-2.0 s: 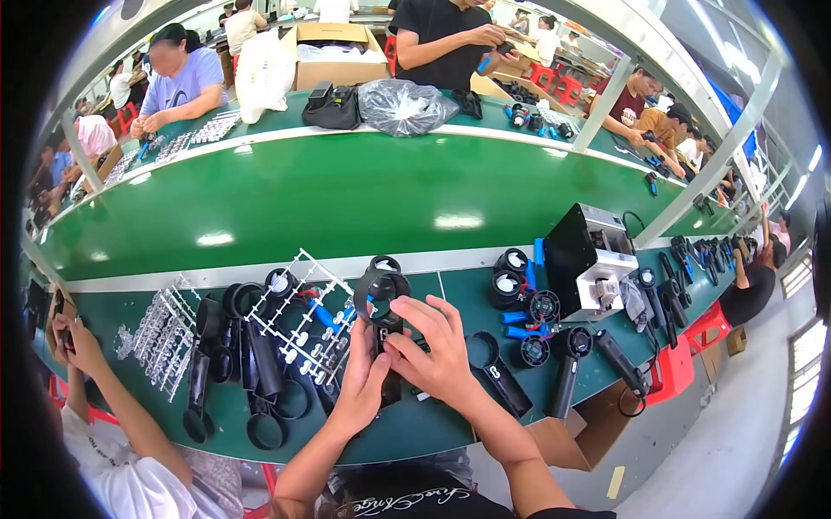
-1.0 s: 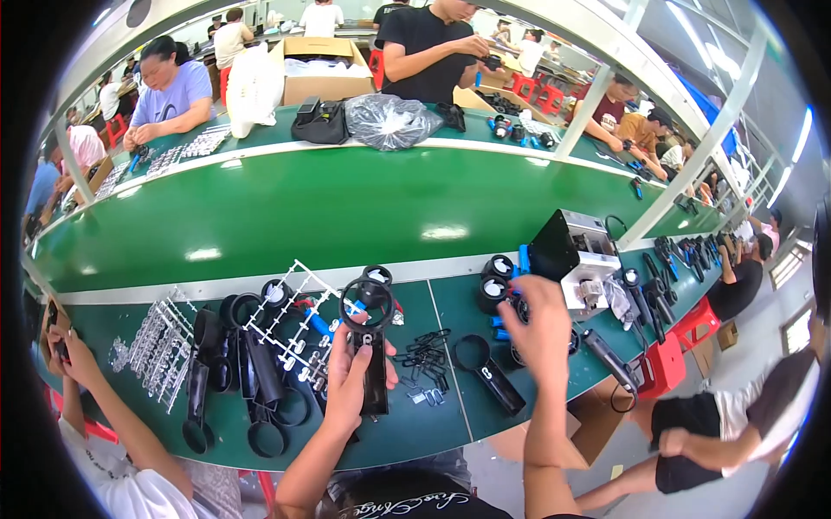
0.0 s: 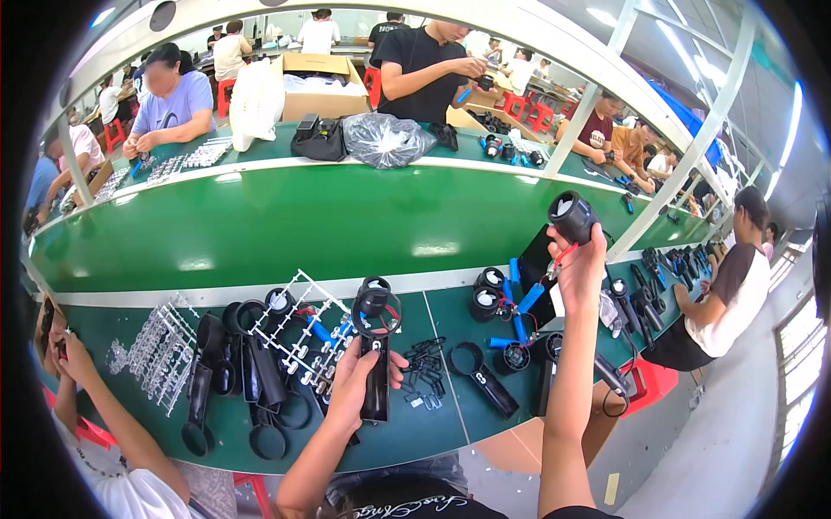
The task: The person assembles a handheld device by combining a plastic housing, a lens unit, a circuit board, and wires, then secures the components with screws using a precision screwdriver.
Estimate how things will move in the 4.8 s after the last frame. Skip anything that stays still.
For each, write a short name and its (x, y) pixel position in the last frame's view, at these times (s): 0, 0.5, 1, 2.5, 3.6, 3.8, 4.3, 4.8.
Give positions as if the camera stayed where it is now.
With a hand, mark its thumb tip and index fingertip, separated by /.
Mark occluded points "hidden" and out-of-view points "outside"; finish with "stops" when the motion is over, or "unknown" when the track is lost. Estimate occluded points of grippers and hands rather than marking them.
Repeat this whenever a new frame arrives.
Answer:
black ring-topped plastic housing: (377, 353) (358, 352) (373, 422) (393, 435) (394, 401) (395, 401) (387, 406) (396, 413)
black cylindrical head unit with wired blue battery: (571, 217) (500, 341) (399, 407) (414, 394) (395, 347) (390, 345) (382, 352) (391, 355)
left hand: (374, 352)/(384, 332) (359, 351)/(360, 325) (371, 412)/(373, 382) (398, 424)/(406, 408) (390, 382)/(386, 362) (393, 385)/(386, 367) (386, 374)/(378, 359) (393, 391)/(387, 376)
right hand: (600, 224)/(572, 209) (573, 305)/(461, 311) (451, 426)/(383, 349) (440, 414)/(407, 385) (412, 395)/(408, 377) (412, 384)/(403, 370) (409, 406)/(406, 381) (416, 393)/(415, 381)

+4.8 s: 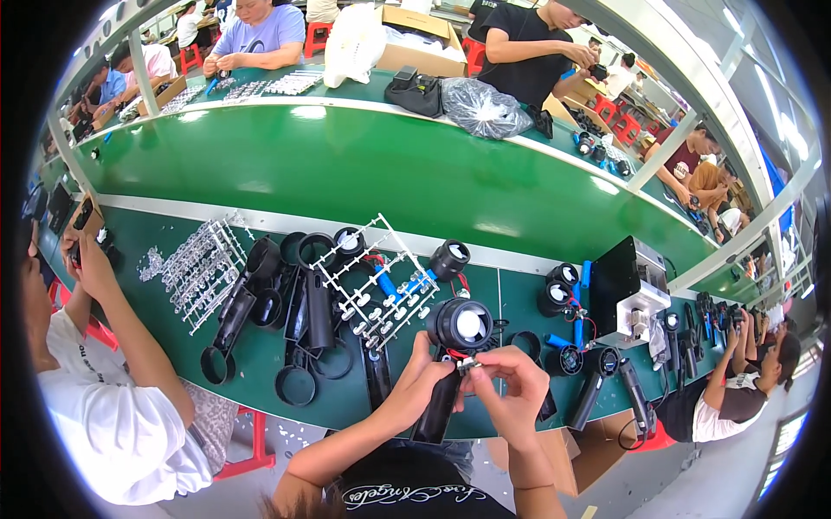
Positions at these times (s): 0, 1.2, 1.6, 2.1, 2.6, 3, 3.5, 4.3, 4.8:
black ring-topped plastic housing: (445, 387) (461, 408) (460, 409) (457, 404) (444, 419) (439, 409) (440, 408) (434, 407) (441, 404)
black cylindrical head unit with wired blue battery: (461, 326) (482, 353) (483, 353) (475, 350) (459, 356) (448, 346) (449, 344) (444, 352) (452, 347)
left hand: (450, 363)/(447, 346) (456, 402)/(462, 365) (457, 406)/(460, 364) (460, 411)/(450, 361) (443, 424)/(438, 349) (436, 401)/(451, 351) (431, 396)/(439, 342) (439, 407)/(423, 354) (443, 401)/(436, 350)
right hand: (475, 372)/(480, 359) (476, 406)/(483, 403) (476, 407)/(482, 405) (479, 414)/(473, 400) (454, 421)/(524, 424) (452, 408)/(507, 405) (460, 408)/(467, 405) (449, 400)/(461, 396) (463, 394)/(467, 390)

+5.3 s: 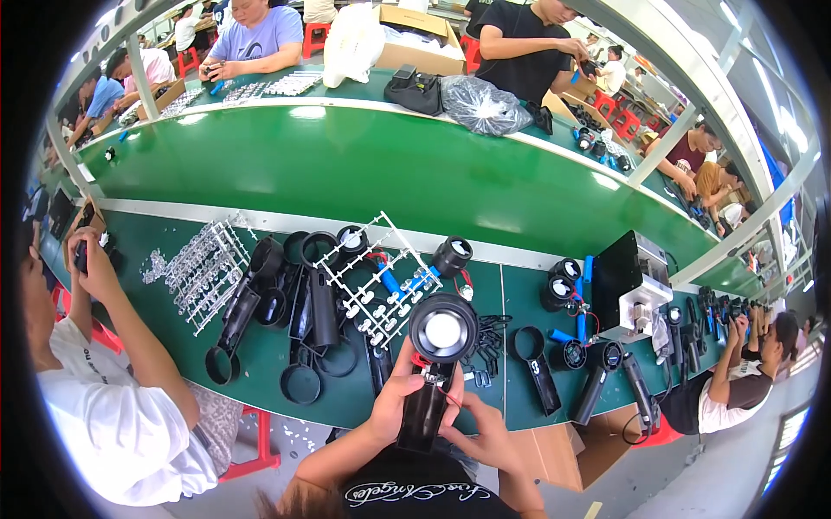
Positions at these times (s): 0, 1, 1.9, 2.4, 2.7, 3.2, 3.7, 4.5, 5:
black ring-topped plastic housing: (428, 392) (446, 385) (460, 351) (502, 269) (479, 162) (493, 171) (541, 185) stops
black cylindrical head unit with wired blue battery: (443, 330) (451, 323) (440, 295) (471, 193) (462, 127) (488, 150) (536, 157) stops
black cylindrical head unit with wired blue battery: hidden hidden (217, 138) (217, 138) (217, 138) (217, 138) (217, 138) (217, 138) (246, 139)
left hand: (419, 376)/(443, 326) (431, 381)/(449, 335) (448, 347)/(432, 316) (432, 346)/(427, 308) (410, 341)/(409, 316) (417, 349)/(419, 331) (367, 378)/(384, 362) (414, 473)/(435, 507) (293, 183)/(288, 172)
right hand: (440, 431)/(446, 393) (423, 432)/(450, 421) (442, 391)/(474, 360) (496, 332)/(520, 319) (495, 221)/(516, 221) (490, 206)/(512, 205) (546, 295)/(556, 272) (547, 293)/(556, 266) unknown

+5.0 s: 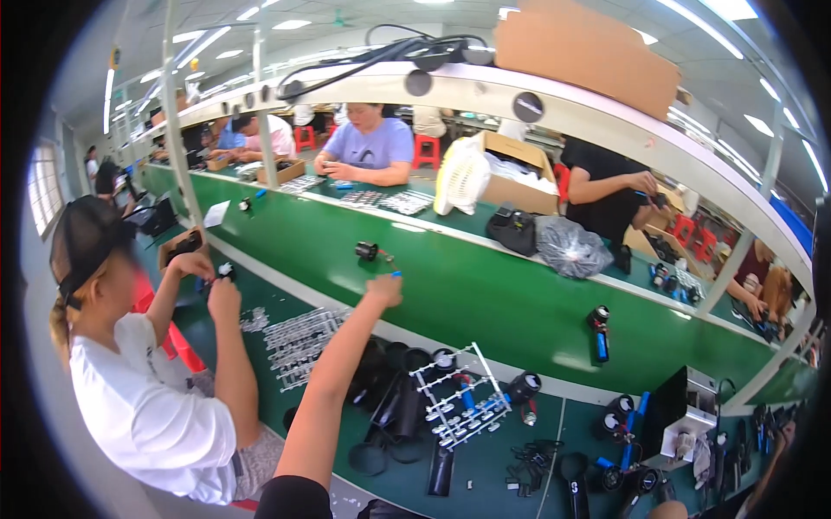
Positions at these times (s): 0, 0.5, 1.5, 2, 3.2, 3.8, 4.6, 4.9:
black cylindrical head unit with wired blue battery: (366, 250) (372, 254) (597, 426) (592, 409) stops
black ring-topped plastic housing: (443, 461) (443, 461) (443, 461) (443, 461) (464, 456) (472, 452) (488, 432) (494, 435)
silver sprue frame of buttons: (461, 396) (461, 396) (461, 396) (461, 396) (418, 382) (416, 389) stops
left hand: (397, 297)/(394, 286) (401, 271)/(395, 280) (601, 393)/(598, 386) (555, 426)/(559, 415) (410, 393)/(416, 386) (455, 454)/(453, 420) (481, 431)/(508, 431) (492, 437)/(509, 432)

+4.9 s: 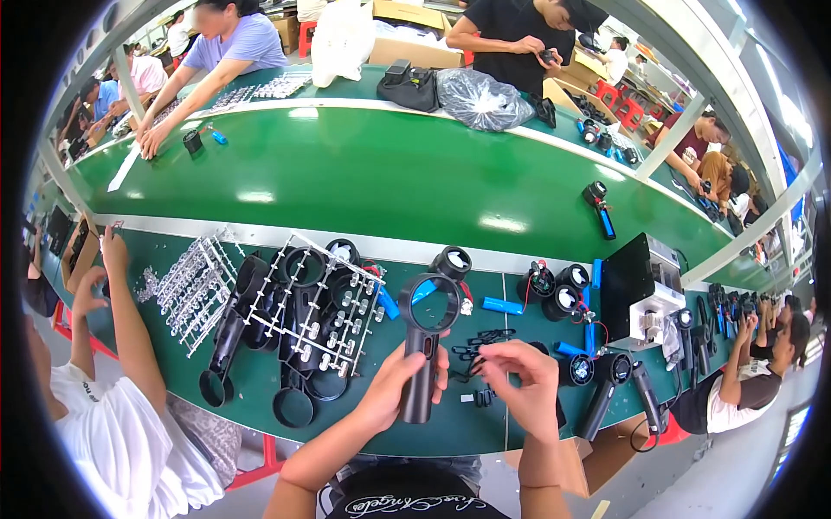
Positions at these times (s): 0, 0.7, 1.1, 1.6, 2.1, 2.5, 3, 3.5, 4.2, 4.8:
black ring-topped plastic housing: (423, 345) (421, 357) (438, 366) (443, 373) (440, 373) (452, 377) (452, 385) (453, 385) (355, 339) (412, 349)
small silver slide button: hidden hidden hidden hidden hidden hidden hidden hidden (413, 402) (467, 377)
small black oval trim piece: (475, 365) (438, 362) (442, 373) (446, 378) (443, 373) (453, 378) hidden hidden (360, 344) hidden
left hand: (421, 349)/(444, 331) (440, 373)/(436, 340) (428, 368)/(454, 345) (437, 385)/(457, 353) (444, 383)/(456, 350) (452, 389)/(477, 365) (449, 396)/(459, 357) (452, 402)/(462, 358) (369, 352)/(366, 309) (438, 367)/(378, 303)
right hand: (490, 363)/(488, 347) (448, 389)/(445, 370) (458, 393)/(457, 385) (458, 395)/(458, 382) (457, 393)/(457, 374) (467, 394)/(476, 366) (451, 386)/(443, 351) (450, 384)/(447, 348) (418, 402)/(423, 388) (471, 378)/(464, 370)

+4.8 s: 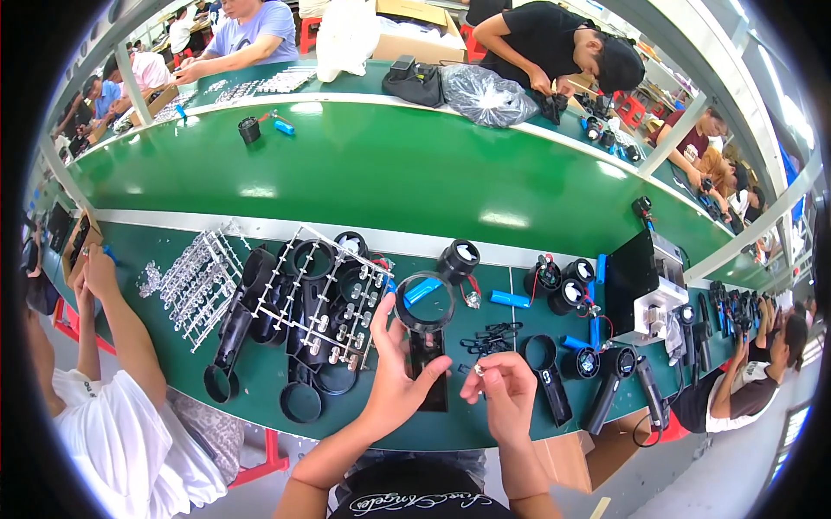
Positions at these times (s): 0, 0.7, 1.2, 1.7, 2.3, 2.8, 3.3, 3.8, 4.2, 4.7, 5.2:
black ring-topped plastic housing: (427, 340) (451, 368) (455, 369) (453, 363) (453, 361) (458, 363) (463, 366) (455, 356) (413, 337) (402, 335) (395, 330)
black cylindrical head unit with wired blue battery: (457, 261) (457, 261) (457, 261) (457, 261) (457, 261) (457, 261) (457, 261) (457, 261) (457, 261) (463, 258) (502, 235)
small silver slide button: (478, 370) (465, 386) (460, 373) (455, 359) (451, 361) (457, 363) (459, 367) (453, 355) (411, 332) (401, 329) (391, 323)
left hand: (449, 360)/(389, 296) (437, 355)/(455, 342) (452, 364)/(460, 346) (442, 359)/(453, 338) (438, 368)/(447, 335) (452, 379)/(455, 338) (453, 381)/(460, 336) (445, 368)/(453, 331) (391, 330)/(408, 307) (385, 327)/(398, 307) (381, 326)/(390, 300)
right hand: (481, 370)/(474, 363) (471, 384)/(475, 385) (480, 388)/(469, 377) (471, 381)/(461, 371) (465, 380)/(462, 368) (471, 371)/(474, 364) (475, 377)/(481, 374) (487, 376)/(497, 364) (531, 292)/(531, 267) (462, 280)/(452, 240) (546, 247)/(501, 183)

